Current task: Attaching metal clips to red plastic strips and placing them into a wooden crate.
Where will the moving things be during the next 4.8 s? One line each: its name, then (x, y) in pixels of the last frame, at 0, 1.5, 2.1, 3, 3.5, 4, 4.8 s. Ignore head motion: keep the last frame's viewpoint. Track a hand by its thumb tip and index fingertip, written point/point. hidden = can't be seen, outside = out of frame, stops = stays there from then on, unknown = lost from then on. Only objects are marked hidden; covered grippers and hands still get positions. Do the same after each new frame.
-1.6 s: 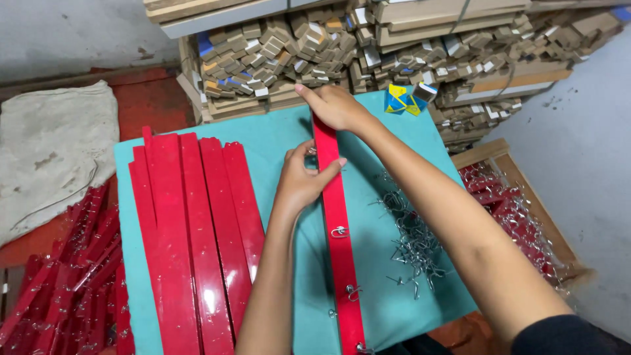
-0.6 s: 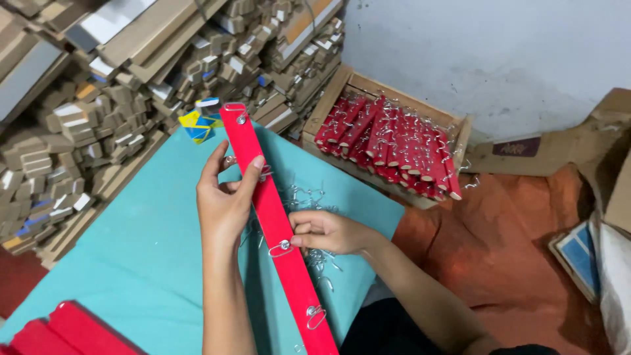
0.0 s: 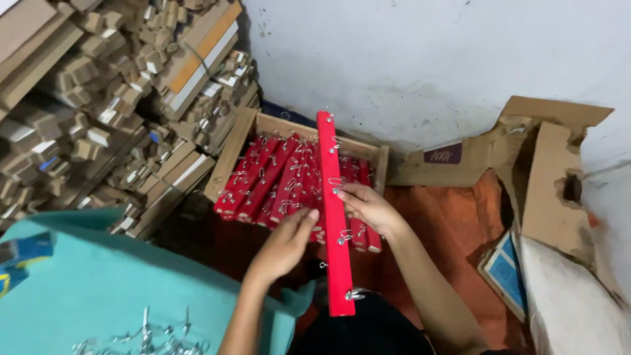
red strip with hooks: (335, 213) (361, 192) (374, 194) hidden hidden hidden hidden
left hand: (317, 210)/(312, 209) (361, 245)/(365, 220) (341, 220)/(339, 207) outside outside outside outside
right hand: (334, 191)/(328, 187) (362, 187)/(365, 189) (323, 195)/(330, 200) outside outside outside outside

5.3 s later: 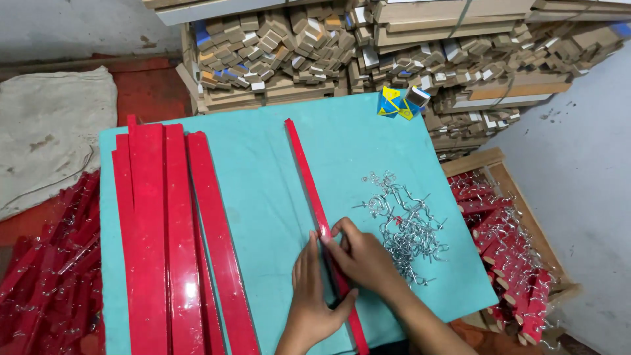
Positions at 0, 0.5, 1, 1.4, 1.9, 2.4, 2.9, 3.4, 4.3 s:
small metal screw eye: hidden (368, 181) (345, 172) (335, 166) (306, 147) (308, 147) (304, 148) hidden hidden
right hand: (323, 239)/(334, 242) (371, 184)/(368, 181) (347, 171)/(353, 169) (336, 162)/(332, 160) (307, 146)/(305, 143) (310, 146)/(311, 146) (305, 148)/(309, 149) (307, 150)/(313, 154) (305, 150)/(315, 154)

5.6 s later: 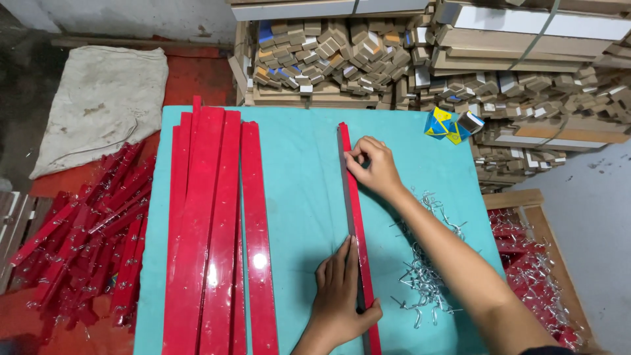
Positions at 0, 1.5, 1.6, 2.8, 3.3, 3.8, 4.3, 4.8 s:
red plastic strip: (358, 235) (359, 237) (358, 237) (359, 236) (359, 235) (360, 237) (356, 212) (355, 208)
small metal screw eye: hidden (346, 155) (347, 155) (349, 153) (348, 147) (347, 140) (346, 133) (346, 133)
left hand: (379, 301)/(356, 242) (379, 303)/(356, 242) (379, 302)/(356, 241) (377, 301)/(355, 242) (378, 301)/(356, 242) (376, 297)/(356, 242) (372, 261)/(354, 223) (380, 313)/(363, 257)
right hand: (347, 155)/(359, 162) (346, 157)/(343, 153) (348, 157)/(343, 154) (351, 154)/(351, 155) (347, 155)/(360, 160) (351, 153)/(360, 168) (366, 186)/(365, 186) (383, 218)/(380, 217)

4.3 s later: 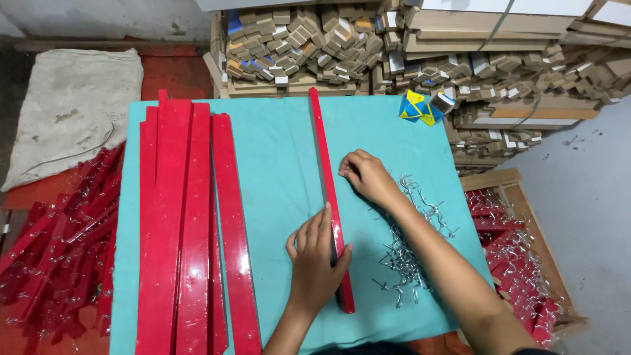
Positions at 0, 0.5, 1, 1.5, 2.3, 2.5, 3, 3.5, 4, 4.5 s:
left hand: (349, 245)/(329, 208) (359, 294)/(340, 241) (359, 296)/(338, 243) (361, 296)/(338, 242) (354, 297)/(338, 241) (353, 298)/(337, 241) (360, 298)/(330, 238) stops
right hand: (342, 171)/(341, 172) (360, 202)/(357, 202) (346, 256)/(348, 255) (352, 259)/(350, 258) (343, 263)/(352, 270) (342, 266)/(350, 272) (341, 266)/(342, 264) (341, 273)/(332, 255) (337, 266)/(347, 268) (336, 261)/(350, 265)

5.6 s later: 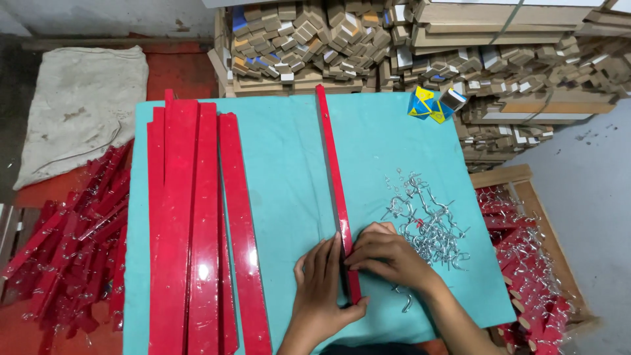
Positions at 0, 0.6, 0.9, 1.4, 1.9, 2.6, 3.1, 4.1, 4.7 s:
red plastic strip: (338, 194) (338, 196) (339, 196) (339, 197) (339, 197) (339, 193) (339, 193) (326, 192) (323, 193)
metal hook clip: hidden hidden hidden hidden hidden hidden hidden (416, 207) (359, 278)
left hand: (369, 300)/(339, 238) (369, 300)/(340, 237) (369, 299)/(341, 237) (367, 299)/(340, 239) (369, 301)/(340, 239) (368, 297)/(340, 237) (364, 297)/(340, 237) (357, 272)/(349, 234) (354, 294)/(354, 283)
right hand: (356, 265)/(346, 265) (357, 266)/(346, 261) (356, 264)/(349, 265) (348, 268)/(355, 269) (353, 266)/(352, 266) (355, 263)/(349, 263) (352, 263)/(352, 265) (418, 208)/(418, 206) (365, 282)/(371, 286)

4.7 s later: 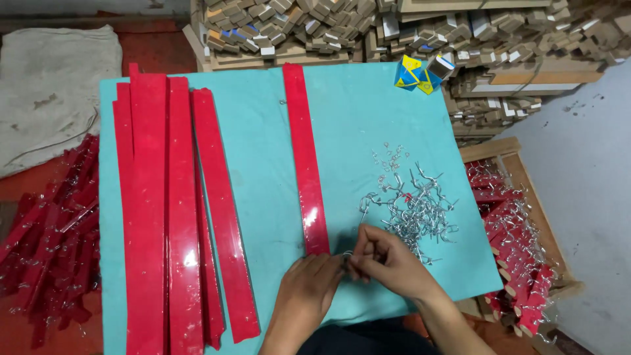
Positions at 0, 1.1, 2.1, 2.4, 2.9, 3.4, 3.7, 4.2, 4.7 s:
metal hook clip: (346, 254) (337, 265) (328, 278) (338, 282) stops
metal hook clip: (367, 204) (367, 204) (367, 204) (365, 204) (342, 213) (340, 215) stops
left hand: (342, 272)/(342, 260) (344, 291)/(313, 234) (335, 291)/(307, 234) (352, 291)/(315, 234) (358, 294)/(315, 225) stops
right hand: (352, 258)/(359, 262) (337, 252)/(343, 261) (329, 297)/(340, 284) (365, 206)/(366, 196) (343, 209)/(356, 213) (342, 212)/(337, 218) (340, 211)/(336, 221) (347, 212)/(337, 216) (344, 213)/(334, 215)

